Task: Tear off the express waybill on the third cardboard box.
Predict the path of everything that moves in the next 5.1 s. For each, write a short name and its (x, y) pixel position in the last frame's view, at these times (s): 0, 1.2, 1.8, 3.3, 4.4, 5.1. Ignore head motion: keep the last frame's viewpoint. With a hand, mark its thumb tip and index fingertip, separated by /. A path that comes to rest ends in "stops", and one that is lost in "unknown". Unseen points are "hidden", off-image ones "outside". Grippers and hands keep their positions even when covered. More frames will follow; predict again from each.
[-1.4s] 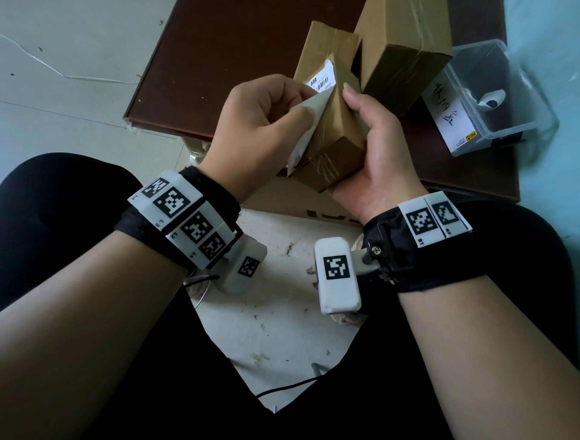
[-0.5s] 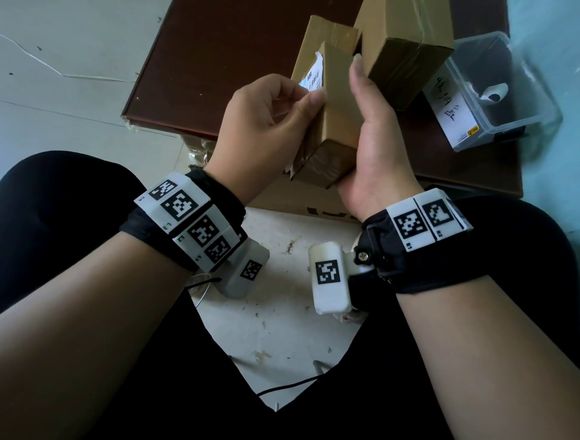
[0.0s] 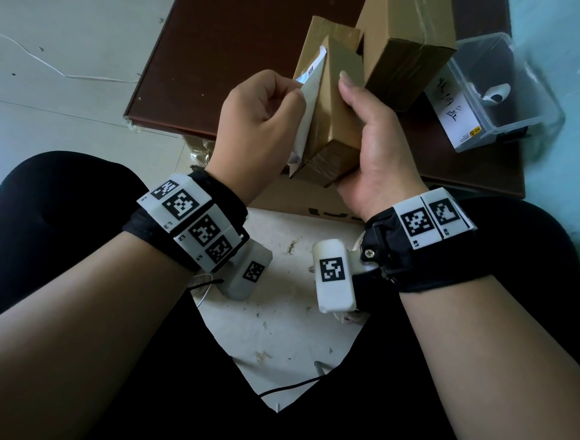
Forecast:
small brown cardboard box: (333, 118) (347, 120) (345, 121) (335, 123) (349, 98) (331, 109)
white express waybill: (309, 100) (325, 82) (307, 92) (302, 99) (317, 89) (307, 77)
left hand: (288, 95)/(297, 105) (320, 97)/(315, 107) (277, 71)/(287, 103) (287, 102)/(293, 118) (300, 95)/(295, 125) (301, 88)/(299, 116)
right hand: (338, 85)/(312, 92) (391, 70)/(332, 85) (365, 82)/(328, 94) (347, 95)/(322, 102) (341, 58)/(350, 67) (314, 90)/(339, 77)

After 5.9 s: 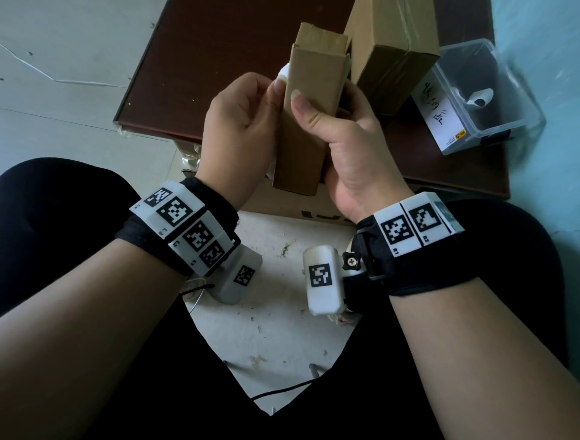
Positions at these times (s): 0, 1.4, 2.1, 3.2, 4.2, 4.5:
small brown cardboard box: (306, 118) (326, 129) (333, 130) (307, 137) (337, 106) (331, 104)
white express waybill: (283, 75) (310, 103) (313, 105) (294, 102) (322, 71) (311, 82)
left hand: (278, 82)/(278, 110) (297, 102)/(291, 115) (295, 106)/(302, 113) (288, 91)/(288, 96) (292, 91)/(287, 104) (281, 74)/(284, 90)
right hand: (289, 102)/(314, 83) (340, 88)/(303, 108) (348, 86)/(310, 105) (336, 108)/(283, 123) (324, 90)/(306, 84) (330, 66)/(307, 90)

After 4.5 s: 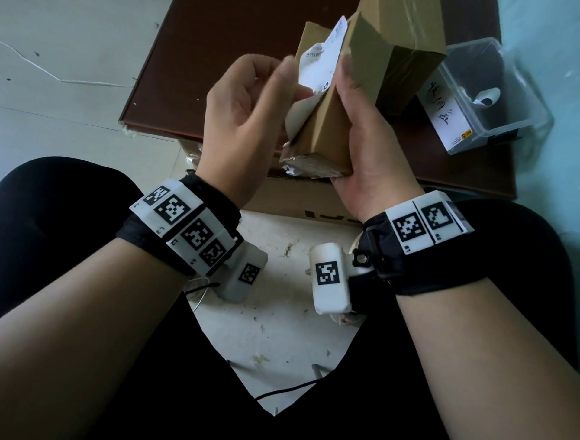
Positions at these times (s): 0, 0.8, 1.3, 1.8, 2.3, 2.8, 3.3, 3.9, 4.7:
small brown cardboard box: (335, 103) (329, 105) (328, 110) (328, 106) (328, 103) (322, 106) (313, 110) (304, 118) (312, 132)
white express waybill: (315, 80) (305, 69) (300, 93) (300, 82) (296, 96) (287, 95) (284, 90) (279, 69) (290, 84)
left hand: (286, 72)/(289, 88) (310, 86)/(304, 104) (283, 88)/(291, 108) (296, 90)/(295, 100) (288, 65)/(298, 98) (277, 78)/(282, 103) (277, 76)/(281, 92) (284, 69)/(277, 115) (270, 71)/(270, 72)
right hand: (335, 64)/(311, 88) (319, 80)/(315, 87) (318, 86)/(308, 97) (310, 86)/(311, 92) (313, 81)/(317, 86) (314, 84)/(312, 89) (302, 102)/(315, 91) (288, 111)/(304, 91) (346, 95)/(290, 113)

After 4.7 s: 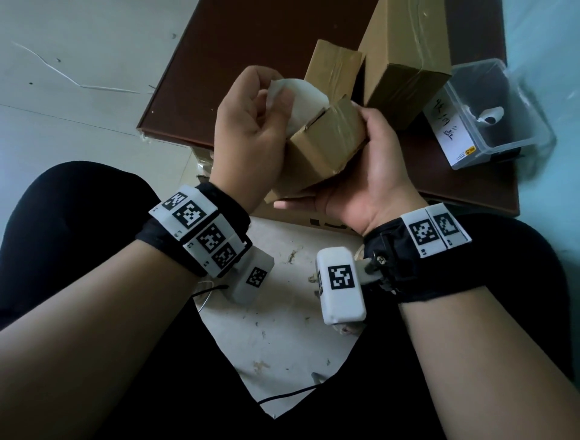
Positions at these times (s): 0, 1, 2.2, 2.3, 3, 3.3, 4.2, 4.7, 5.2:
small brown cardboard box: (320, 147) (325, 159) (339, 145) (338, 143) (331, 140) (335, 141) (337, 136) (343, 133) (340, 130)
white express waybill: (302, 103) (309, 115) (327, 116) (324, 115) (313, 120) (316, 120) (310, 120) (317, 104) (312, 114)
left hand: (284, 91)/(284, 91) (318, 116)/(310, 118) (311, 136)/(313, 138) (304, 132)/(306, 142) (297, 133)/(305, 146) (319, 133)/(313, 142) (306, 108)/(310, 129) (319, 109)/(315, 118) (309, 100)/(310, 135)
right hand: (354, 114)/(300, 128) (339, 122)/(312, 126) (347, 103)/(325, 125) (344, 102)/(331, 128) (339, 115)/(339, 126) (342, 115)/(344, 127) (351, 97)/(337, 116) (360, 87)/(339, 108) (361, 89)/(340, 104)

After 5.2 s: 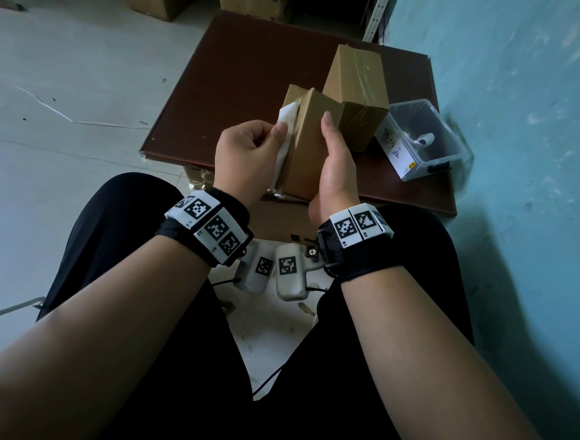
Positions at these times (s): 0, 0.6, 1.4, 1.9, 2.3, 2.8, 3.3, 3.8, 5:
small brown cardboard box: (308, 145) (310, 147) (307, 143) (317, 145) (312, 147) (293, 155) (302, 152) (314, 156) (312, 145)
white express waybill: (285, 132) (291, 121) (281, 137) (294, 125) (286, 138) (267, 128) (279, 131) (297, 130) (298, 115)
left hand: (283, 122)/(285, 147) (293, 125)/(293, 144) (275, 134)/(270, 154) (295, 132)/(296, 147) (281, 135)/(286, 153) (280, 116)/(266, 156) (269, 132)/(274, 148) (286, 123)/(283, 137) (290, 123)/(289, 136)
right hand: (319, 114)/(308, 128) (323, 120)/(304, 128) (309, 108)/(296, 125) (336, 121)/(306, 134) (335, 120)/(303, 136) (304, 131)/(297, 130) (334, 115)/(294, 119) (335, 125)/(305, 127) (318, 126)/(293, 126)

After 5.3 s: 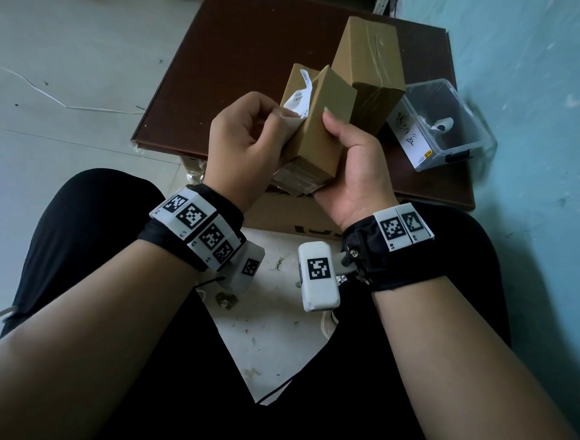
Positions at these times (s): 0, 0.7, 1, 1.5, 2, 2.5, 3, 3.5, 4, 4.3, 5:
small brown cardboard box: (316, 133) (319, 134) (318, 134) (314, 134) (313, 133) (304, 136) (311, 133) (316, 135) (318, 139) (320, 137) (319, 132)
white express waybill: (297, 106) (298, 118) (298, 104) (290, 127) (285, 122) (276, 123) (280, 125) (289, 138) (292, 124) (293, 122) (296, 117)
left hand: (277, 114)/(281, 129) (286, 101)/(290, 128) (294, 114)/(291, 125) (279, 92)/(285, 122) (277, 103)/(276, 126) (279, 102)/(281, 123) (271, 109)/(275, 128) (277, 122)/(277, 101) (268, 110)/(276, 112) (279, 125)/(279, 116) (274, 87)/(275, 106)
right hand: (321, 122)/(305, 119) (321, 94)/(321, 117) (310, 87)/(322, 119) (313, 92)/(329, 129) (315, 87)/(324, 121) (299, 116)/(318, 115) (312, 106)/(314, 116) (321, 106)/(306, 121) (327, 102)/(302, 125) (332, 105)/(304, 122) (337, 99)/(300, 111)

